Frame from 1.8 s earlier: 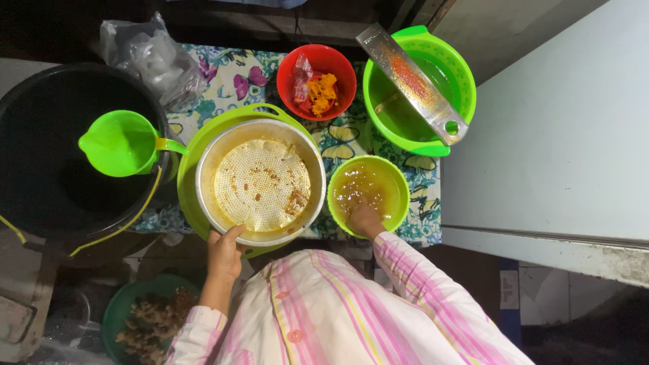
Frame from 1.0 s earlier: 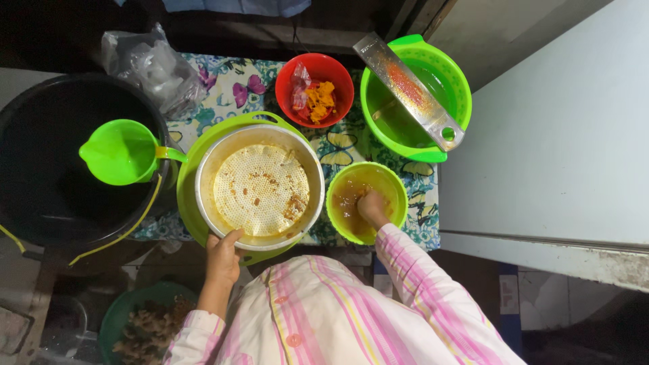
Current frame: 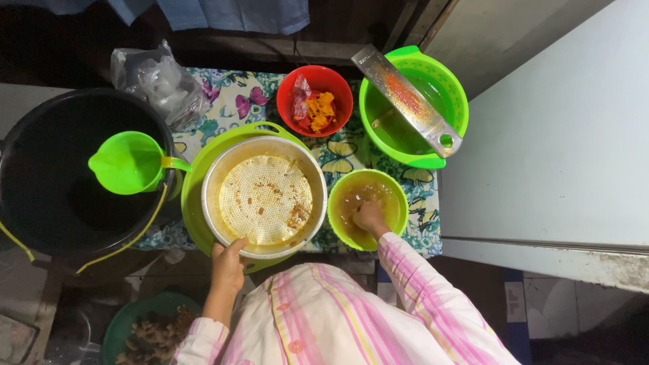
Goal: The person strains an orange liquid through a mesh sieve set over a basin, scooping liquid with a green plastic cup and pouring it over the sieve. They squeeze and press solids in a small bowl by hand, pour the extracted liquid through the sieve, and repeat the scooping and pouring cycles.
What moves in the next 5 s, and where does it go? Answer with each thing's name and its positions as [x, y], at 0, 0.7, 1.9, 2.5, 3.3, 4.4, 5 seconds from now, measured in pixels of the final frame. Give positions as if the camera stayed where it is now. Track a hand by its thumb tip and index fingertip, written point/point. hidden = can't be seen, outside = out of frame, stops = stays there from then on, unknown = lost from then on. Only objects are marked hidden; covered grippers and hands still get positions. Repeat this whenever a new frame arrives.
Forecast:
right hand: [350, 207]/[359, 205] [343, 211]/[347, 192] [344, 222]/[344, 216] [358, 206]/[355, 199] [355, 210]/[351, 207] [345, 228]/[342, 217] [351, 198]/[353, 206]

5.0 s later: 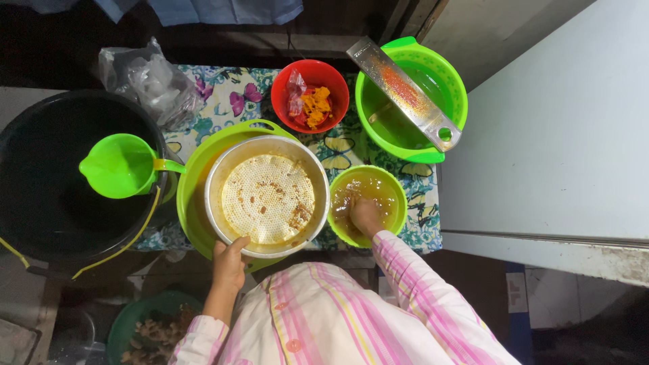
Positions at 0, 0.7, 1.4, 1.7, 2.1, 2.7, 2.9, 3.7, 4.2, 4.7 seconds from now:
round metal mesh sieve: [267, 196] [269, 196] [269, 196] [270, 195] [271, 193] [289, 193] [291, 192] [286, 196] stops
green plastic cup with handle and spout: [119, 166] [119, 166] [119, 166] [119, 166] [119, 166] [119, 166] [119, 166] [146, 118] [381, 174] [370, 197]
left hand: [246, 238]/[239, 228] [249, 237]/[242, 228] [249, 237]/[243, 227] [250, 236]/[243, 226] [250, 234]/[245, 224] [262, 219]/[257, 210] [261, 219]/[257, 200] [257, 217]/[256, 206] [261, 224]/[260, 217] [257, 224]/[254, 216]
right hand: [350, 194]/[352, 201] [352, 199]/[355, 199] [351, 201]/[355, 194] [351, 221]/[351, 198] [361, 200]/[358, 198] [288, 176]/[283, 170] [232, 167]/[224, 154] [230, 139]/[230, 124] [393, 192]/[405, 195] [371, 218]/[376, 211]

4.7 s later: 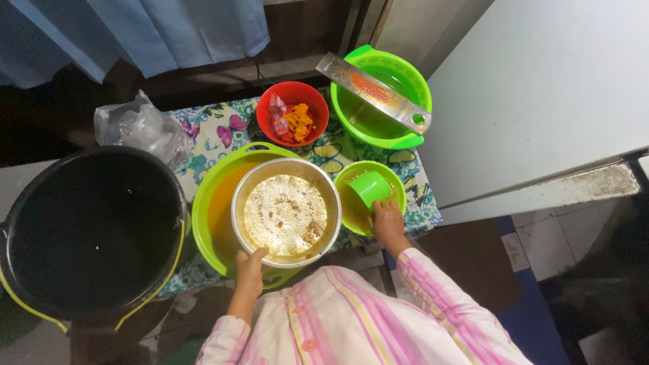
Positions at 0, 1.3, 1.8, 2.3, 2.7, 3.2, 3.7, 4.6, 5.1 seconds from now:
green plastic cup with handle and spout: [369, 190] [354, 186] [341, 189] [320, 189] [287, 202] [381, 184] [365, 201] [354, 189] [324, 188]
right hand: [371, 214]/[374, 206] [379, 196]/[381, 199] [363, 197]/[370, 195] [333, 207]/[339, 203] [316, 227]/[318, 224] [379, 204]/[386, 200] [359, 212]/[368, 211] [375, 200]/[377, 201] [335, 203]/[345, 198]

